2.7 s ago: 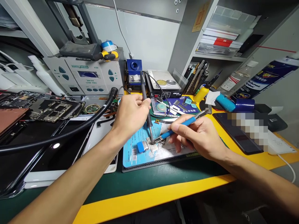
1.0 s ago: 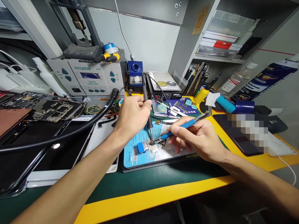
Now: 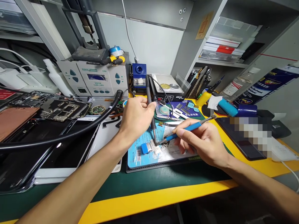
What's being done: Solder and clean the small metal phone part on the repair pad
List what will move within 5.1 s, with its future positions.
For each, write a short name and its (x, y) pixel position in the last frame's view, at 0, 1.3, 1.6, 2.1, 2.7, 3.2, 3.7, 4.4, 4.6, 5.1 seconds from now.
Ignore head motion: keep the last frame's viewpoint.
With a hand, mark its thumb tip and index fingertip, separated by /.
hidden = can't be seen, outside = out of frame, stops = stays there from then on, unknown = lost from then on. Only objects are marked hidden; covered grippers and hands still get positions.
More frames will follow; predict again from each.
blue-handled scraper with brush end: (188, 129) (194, 136) (195, 137) (196, 142) (199, 143) (198, 165) (195, 161) (198, 167) (197, 163) (199, 170)
left hand: (157, 103)/(155, 109) (162, 104)/(159, 102) (161, 106)/(159, 105) (158, 108)/(159, 109) (158, 106)/(157, 108) (156, 106)/(154, 107) (157, 106)/(153, 105) (157, 105)/(154, 105) (157, 106)/(155, 107) (156, 107)/(157, 110)
right hand: (176, 129)/(176, 138) (178, 136)/(176, 142) (178, 138)/(175, 142) (182, 143)/(176, 145) (184, 143)/(177, 141) (180, 156)/(172, 156) (179, 156)/(171, 155) (179, 156)/(171, 156) (179, 155)/(171, 155) (179, 158)/(171, 158)

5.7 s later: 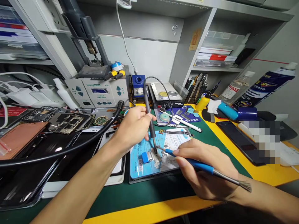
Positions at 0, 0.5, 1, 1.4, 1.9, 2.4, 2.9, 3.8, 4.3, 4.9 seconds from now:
blue-handled scraper with brush end: (199, 166) (189, 173) (183, 175) (183, 182) (185, 184) (183, 179) (180, 186) (180, 181) (179, 182) (172, 187)
right hand: (179, 158)/(174, 156) (178, 165)/(169, 161) (181, 177)/(165, 166) (182, 182)/(167, 175) (184, 181)/(168, 175) (182, 178)/(166, 170) (179, 187)/(170, 185) (182, 187)/(166, 177) (180, 190)/(165, 178) (176, 203)/(167, 193)

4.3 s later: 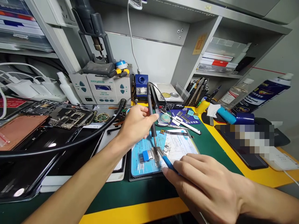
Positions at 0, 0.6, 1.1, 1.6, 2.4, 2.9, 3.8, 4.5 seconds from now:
blue-handled scraper with brush end: (180, 180) (173, 186) (172, 177) (172, 187) (173, 180) (169, 187) (172, 191) (178, 190)
right hand: (181, 188)/(166, 176) (177, 200)/(168, 191) (175, 194)/(169, 188) (173, 203)/(169, 195) (173, 203)/(169, 194) (171, 205)/(166, 196) (174, 208)/(170, 201) (177, 206)/(171, 197)

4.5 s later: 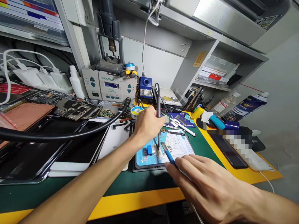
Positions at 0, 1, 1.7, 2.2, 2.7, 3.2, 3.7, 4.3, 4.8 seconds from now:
blue-handled scraper with brush end: (179, 177) (173, 182) (188, 184) (183, 184) (178, 185) (193, 193) (186, 190) (182, 189) (193, 169)
small metal phone part with blue end: (151, 149) (151, 149) (151, 149) (151, 149) (154, 154) (155, 156) (153, 153) (152, 149) (152, 148)
left hand: (164, 118)/(157, 119) (162, 119)/(158, 122) (158, 122)/(156, 122) (162, 120)/(155, 123) (158, 122)/(156, 123) (158, 121)/(155, 123) (160, 117)/(154, 119) stops
right hand: (179, 187)/(172, 184) (176, 190)/(172, 189) (179, 173)/(168, 166) (178, 179)/(168, 173) (175, 188)/(167, 182) (191, 185)/(174, 179) (184, 192)/(173, 185) (180, 193)/(172, 188) (180, 160)/(173, 153)

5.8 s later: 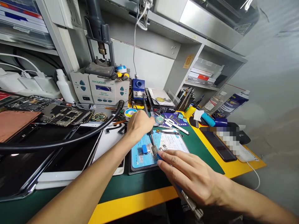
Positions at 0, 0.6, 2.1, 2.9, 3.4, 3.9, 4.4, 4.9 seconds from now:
blue-handled scraper with brush end: (175, 182) (174, 179) (182, 173) (178, 173) (176, 174) (181, 172) (180, 176) (182, 172)
right hand: (175, 173)/(162, 164) (173, 173)/(160, 164) (173, 164)/(164, 161) (170, 165)/(160, 163) (170, 168)/(159, 164) (172, 163)/(163, 161) (173, 168)/(164, 166) (174, 165)/(165, 164)

